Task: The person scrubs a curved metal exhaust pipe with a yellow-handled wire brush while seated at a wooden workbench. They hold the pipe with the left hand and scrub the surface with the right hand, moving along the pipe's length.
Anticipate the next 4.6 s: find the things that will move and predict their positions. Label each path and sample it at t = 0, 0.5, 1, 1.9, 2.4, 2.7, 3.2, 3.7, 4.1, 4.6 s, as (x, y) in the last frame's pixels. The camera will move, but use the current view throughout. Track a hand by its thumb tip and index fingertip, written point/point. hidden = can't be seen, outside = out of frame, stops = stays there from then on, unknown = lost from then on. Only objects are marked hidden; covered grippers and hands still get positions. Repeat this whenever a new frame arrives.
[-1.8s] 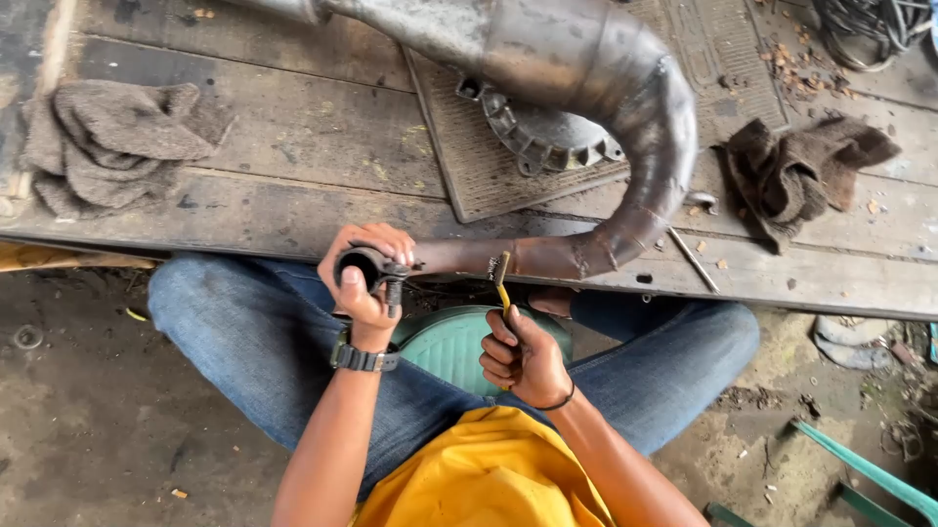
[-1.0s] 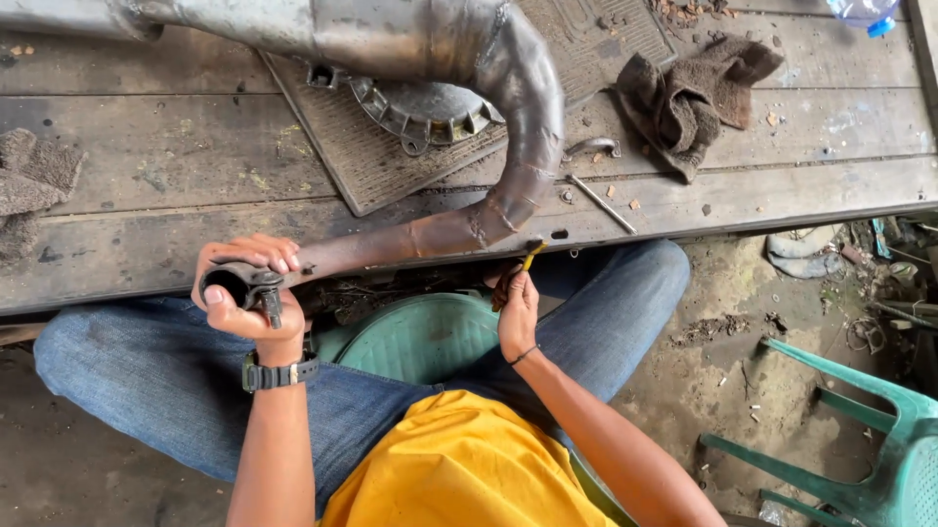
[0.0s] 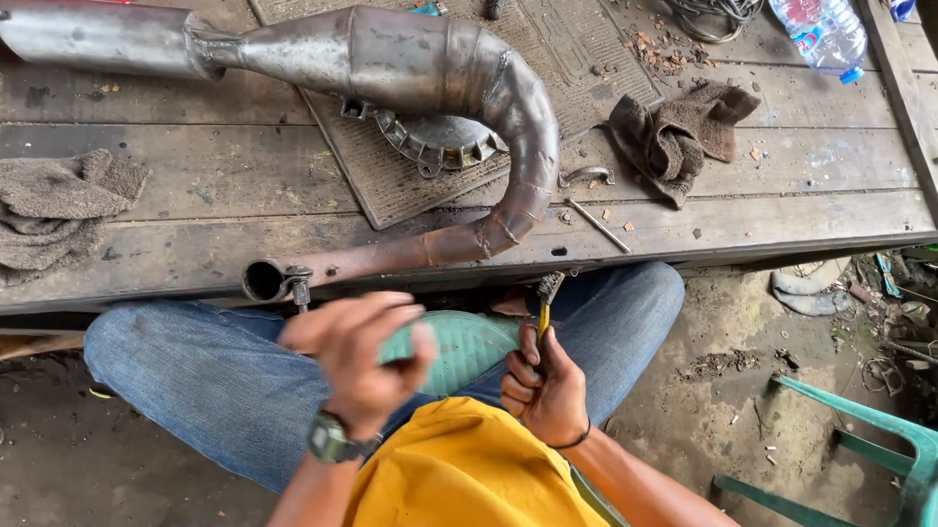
yellow-handled wire brush: (544, 319) (543, 333) (538, 333) (549, 324) (553, 321) (554, 321) (553, 326) (539, 320) (603, 199) (567, 189)
left hand: (424, 325)/(411, 308) (546, 320)/(531, 301) (528, 312)/(524, 305) (497, 294)/(486, 298) (488, 287)/(494, 282) (511, 297)/(458, 298) (529, 310)/(526, 307) (473, 269)/(419, 204) (468, 253)/(436, 221) (471, 254)/(440, 221)
right hand: (549, 328)/(535, 364) (549, 349)/(523, 383) (541, 354)/(524, 388) (555, 338)/(529, 370) (558, 335)/(532, 364) (558, 334)/(532, 365) (556, 336)/(546, 380) (548, 327)/(529, 365) (611, 218)/(598, 174) (596, 216)/(564, 209)

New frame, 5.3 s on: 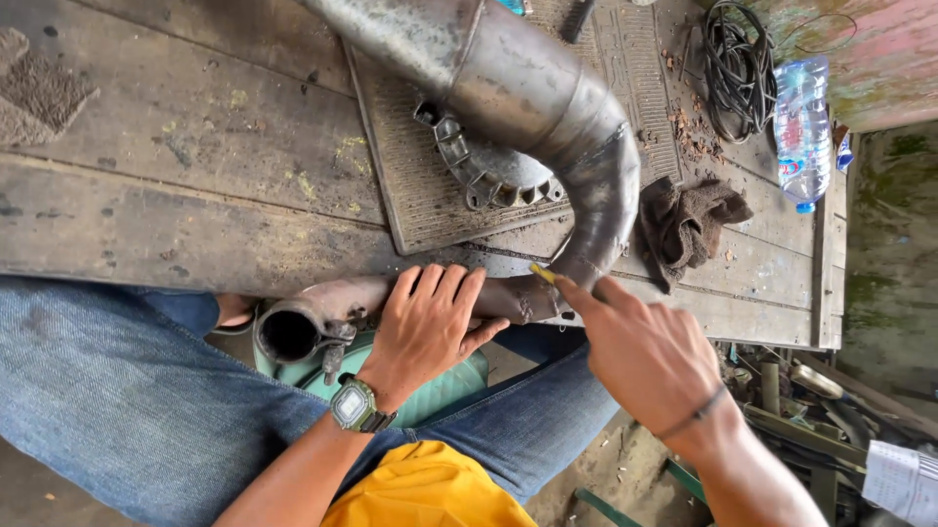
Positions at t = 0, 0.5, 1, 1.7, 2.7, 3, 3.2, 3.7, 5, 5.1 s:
yellow-handled wire brush: (554, 280) (552, 290) (564, 304) (562, 294) (537, 304) (539, 307) (535, 304) (530, 306) (524, 293) (518, 292)
right hand: (632, 325)/(565, 273) (614, 331)/(575, 319) (611, 347)/(580, 304) (649, 335)/(576, 292) (612, 347)/(565, 332) (612, 346)/(563, 335) (605, 343)/(560, 333) (603, 355)/(553, 339) (573, 339)/(538, 312) (572, 341)/(533, 314)

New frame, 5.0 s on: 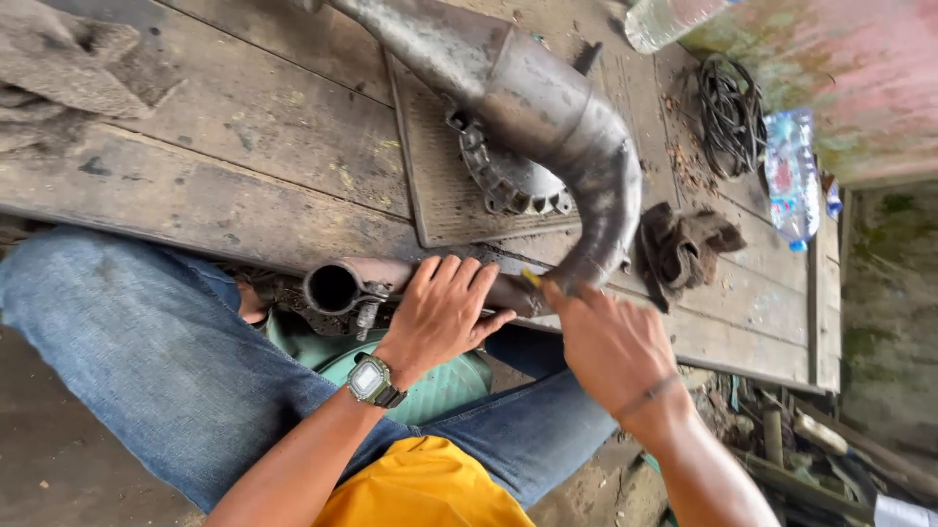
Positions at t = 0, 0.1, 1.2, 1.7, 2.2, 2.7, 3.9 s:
right hand: (580, 321)/(548, 301) (579, 324)/(542, 303) (590, 314)/(551, 276) (563, 323)/(550, 324) (567, 327)/(551, 335) (588, 330)/(556, 318) (594, 349)/(548, 318)

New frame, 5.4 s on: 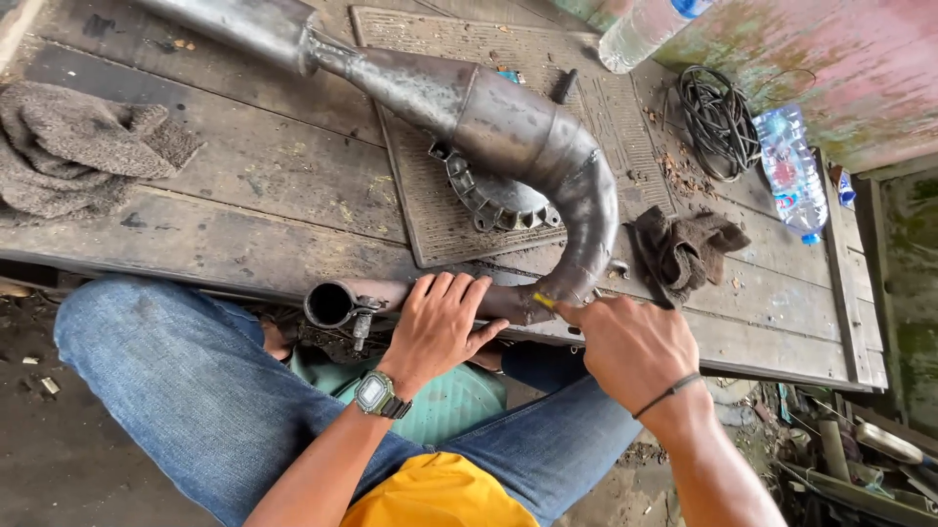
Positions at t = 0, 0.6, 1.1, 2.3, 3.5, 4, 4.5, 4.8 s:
yellow-handled wire brush: (550, 303) (541, 297) (622, 303) (668, 362) (567, 306) (542, 283) (554, 295) (551, 292)
left hand: (505, 326)/(486, 283) (502, 328)/(485, 283) (507, 324)/(483, 278) (515, 316)/(504, 289) (516, 319)/(492, 276) stops
right hand: (611, 335)/(573, 331) (593, 330)/(560, 324) (620, 338)/(616, 264) (711, 355)/(669, 346) (648, 361)/(617, 392) (588, 331)/(584, 365) (623, 337)/(602, 367) (615, 332)/(612, 366)

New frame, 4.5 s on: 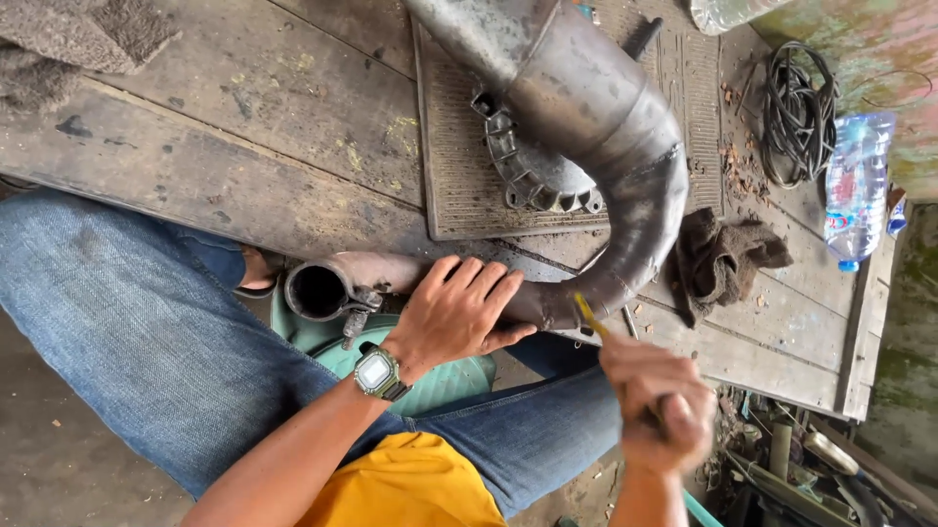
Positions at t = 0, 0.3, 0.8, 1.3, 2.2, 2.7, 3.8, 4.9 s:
yellow-handled wire brush: (596, 325) (593, 321) (589, 335) (578, 312) (563, 361) (583, 353) (574, 349) (585, 331)
right hand: (675, 405)/(633, 421) (668, 398)/(646, 425) (647, 411)/(629, 441) (626, 385)/(622, 407) (567, 476)/(558, 473) (588, 468)/(578, 462) (579, 461)/(569, 457) (628, 423)/(601, 439)

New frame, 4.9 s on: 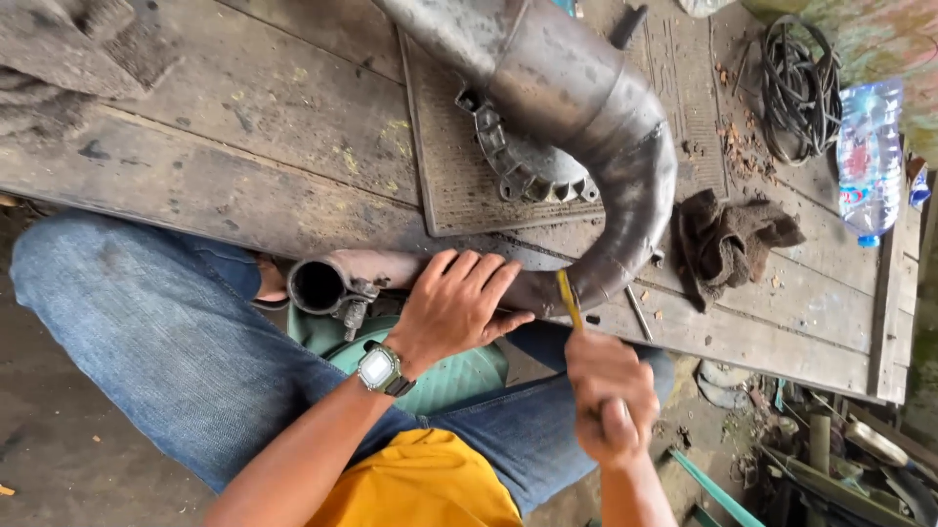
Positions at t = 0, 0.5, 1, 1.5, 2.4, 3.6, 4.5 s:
yellow-handled wire brush: (573, 313) (565, 309) (578, 308) (573, 308) (580, 306) (558, 297) (574, 297)
right hand: (616, 397)/(598, 419) (601, 392)/(585, 409) (607, 394)/(595, 408) (606, 396)/(586, 406) (661, 367)/(625, 393) (622, 336)/(613, 378) (635, 336)/(613, 367)

